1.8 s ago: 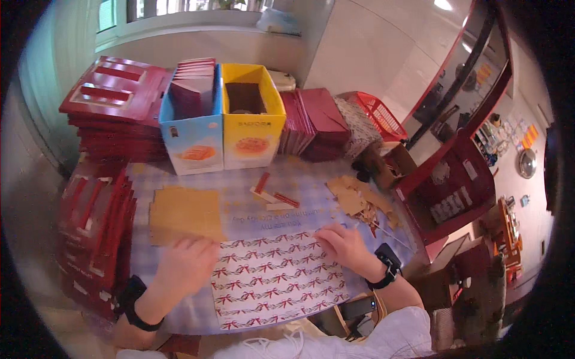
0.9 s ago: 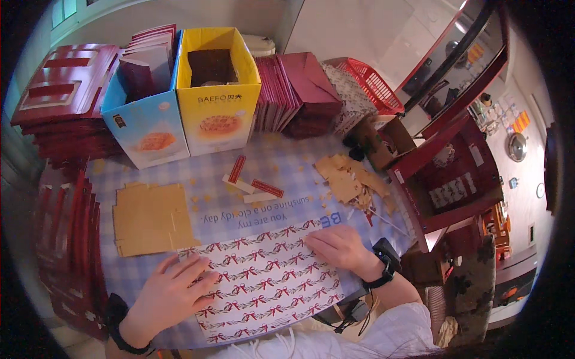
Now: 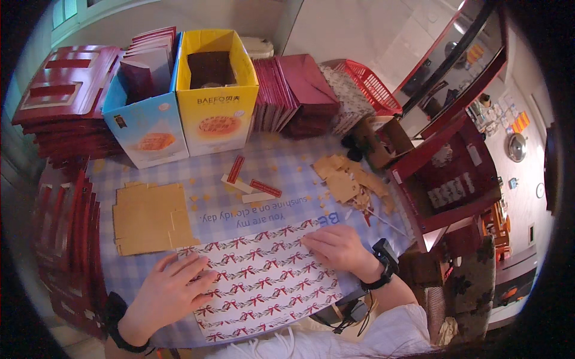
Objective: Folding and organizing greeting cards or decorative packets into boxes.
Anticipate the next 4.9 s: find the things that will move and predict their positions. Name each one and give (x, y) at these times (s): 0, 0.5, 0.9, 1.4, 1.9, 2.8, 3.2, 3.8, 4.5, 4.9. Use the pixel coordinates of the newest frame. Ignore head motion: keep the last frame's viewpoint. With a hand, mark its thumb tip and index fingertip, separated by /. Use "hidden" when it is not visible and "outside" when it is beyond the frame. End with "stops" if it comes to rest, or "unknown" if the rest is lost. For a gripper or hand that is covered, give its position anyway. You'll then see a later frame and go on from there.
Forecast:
red Merry Christmas label: (265, 188) (265, 188) (265, 188) (262, 192) (296, 189) (309, 232) (305, 239) stops
left hand: (208, 299)/(211, 279) (208, 298)/(211, 278) (209, 297)/(211, 278) (209, 294)/(214, 276) (235, 277)/(238, 252) (286, 245)/(281, 238) (281, 254)/(279, 247) (281, 254)/(282, 248) (278, 250)/(282, 240) (283, 256)/(289, 245)
right hand: (315, 247)/(306, 242) (309, 241)/(309, 237) (322, 207)/(324, 201) (271, 194)/(274, 184) (299, 196)/(297, 176) (309, 238)/(305, 229) (310, 244)/(309, 238) unknown

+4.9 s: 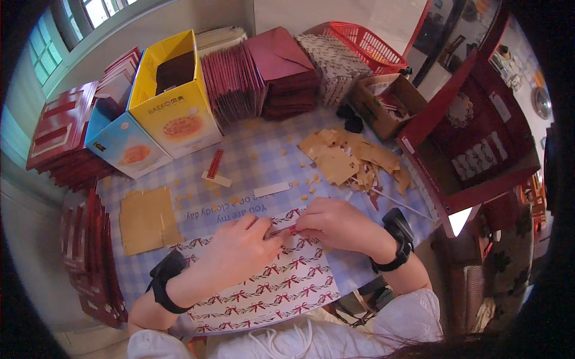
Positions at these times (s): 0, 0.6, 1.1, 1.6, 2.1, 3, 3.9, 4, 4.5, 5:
white greeting card with red bow pattern: (264, 278) (264, 278) (255, 270) (218, 271) (174, 242) (165, 240) (170, 240) (187, 231) (141, 177) (69, 179)
red Merry Christmas label: (287, 232) (291, 229) (291, 224) hidden hidden hidden hidden hidden (256, 17) (67, 114)
left hand: (271, 250)/(278, 237) (274, 256)/(275, 233) (232, 249)/(217, 221) (179, 240)/(171, 226) (138, 233)/(135, 220) (124, 233)/(136, 223) (137, 249)/(156, 234) (120, 261)/(144, 235) (114, 229)/(112, 208) (151, 273)/(128, 229)
right hand: (305, 235)/(302, 229) (305, 234)/(301, 226) (300, 242)/(288, 210) (280, 213)/(271, 186) (260, 179)/(240, 158) (261, 172)/(228, 162) (255, 172)/(231, 153) (255, 169)/(236, 148) (239, 174)/(259, 111) (163, 287)/(116, 219)

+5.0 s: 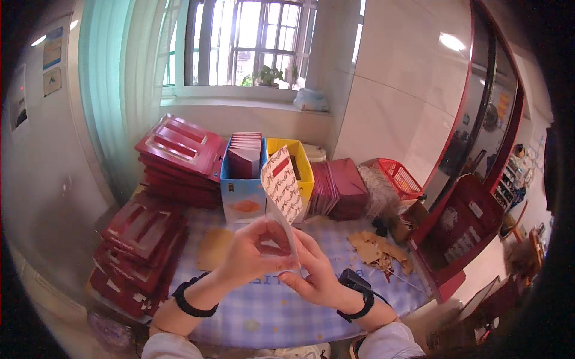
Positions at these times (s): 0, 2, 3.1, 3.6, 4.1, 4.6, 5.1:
white greeting card with red bow pattern: (284, 197) (293, 233) (292, 234) (291, 228) (282, 216) (275, 237) (297, 214)
red Merry Christmas label: (280, 167) hidden hidden (255, 214) (248, 194) (245, 225) (262, 223)
left hand: (294, 259)/(287, 236) (295, 265)/(300, 240) (274, 227)/(268, 219) (269, 260)/(273, 258) (244, 246)/(251, 241) (268, 263)/(277, 257) (259, 227)/(257, 208)
right hand: (277, 278)/(287, 228) (300, 257)/(298, 213) (305, 240)/(301, 227) (305, 258)/(296, 244) (322, 247)/(317, 230) (307, 259)/(296, 247) (329, 218)/(328, 204)

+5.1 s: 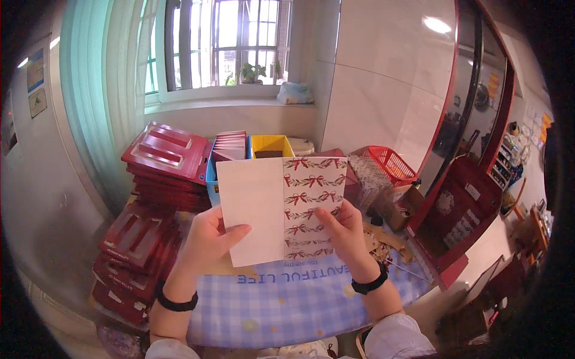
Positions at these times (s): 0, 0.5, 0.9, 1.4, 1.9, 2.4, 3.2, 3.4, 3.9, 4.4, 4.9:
white greeting card with red bow pattern: (283, 211) (296, 209) (295, 217) (279, 227) (269, 235) (286, 216) (279, 195) (351, 141) (370, 157) (365, 165) (366, 170)
red Merry Christmas label: (248, 222) (264, 219) (275, 217) (278, 203) (266, 214) (289, 191) (274, 170) (358, 114) (381, 145) hidden hidden
left hand: (246, 227)/(243, 208) (267, 263)/(282, 232) (274, 234)/(280, 217) (269, 230)/(268, 216) (238, 206)/(242, 208) (270, 231)/(270, 231) (269, 232)/(269, 228) (268, 228)/(270, 220) (264, 230)/(265, 230) (267, 235)/(268, 236) (268, 238)/(267, 239)
right hand: (316, 212)/(315, 198) (307, 218)/(316, 202) (297, 227)/(303, 211) (297, 228)/(287, 217) (280, 243)/(274, 232) (295, 225)/(293, 216) (298, 221)/(298, 219) (354, 163)/(352, 160) (369, 166)/(365, 162) (369, 173)/(371, 165) (357, 187)/(358, 185)

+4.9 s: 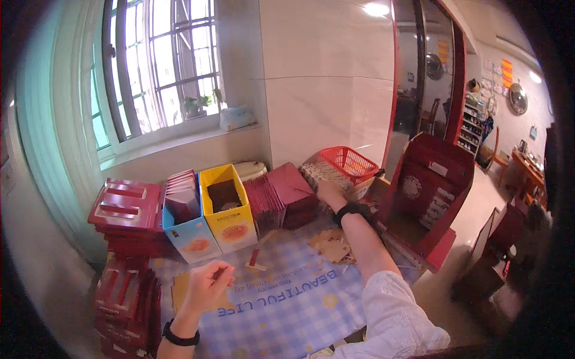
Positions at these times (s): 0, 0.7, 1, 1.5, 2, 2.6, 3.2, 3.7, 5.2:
flat red cardboard package with window: (127, 204) (127, 204) (127, 204) (127, 204) (127, 205) (122, 217) (245, 299) stops
left hand: (230, 271)/(230, 271) (182, 263)/(173, 249) (106, 261)/(99, 251) (94, 262)/(89, 255) (130, 229)/(129, 223) (115, 256)/(110, 252) (278, 339)/(271, 335) (247, 313)/(237, 288) (259, 322)/(244, 287)
right hand: (318, 193)/(320, 191) (265, 304)/(250, 295) (225, 315)/(209, 305) (227, 304)/(209, 302) (240, 313)/(224, 308) (275, 233)/(268, 222) (278, 266)/(275, 258) (277, 278)/(275, 269) (270, 293)/(262, 285)

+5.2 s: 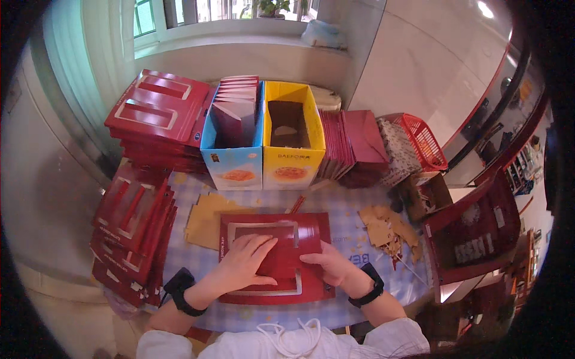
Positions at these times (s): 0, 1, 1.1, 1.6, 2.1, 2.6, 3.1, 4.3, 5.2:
left hand: (275, 283)/(275, 240) (258, 272)/(261, 247) (257, 272)/(261, 247) (250, 272)/(260, 248) (248, 271)/(256, 249) (250, 273)/(255, 251) (249, 272)/(257, 251) (272, 286)/(261, 241) (247, 264)/(247, 251)
right hand: (301, 258)/(293, 242) (289, 272)/(287, 258) (290, 272)/(286, 259) (290, 266)/(289, 260) (283, 270)/(284, 259) (285, 274)/(278, 252) (284, 272)/(275, 251) (271, 271)/(273, 239) (270, 270)/(266, 244)

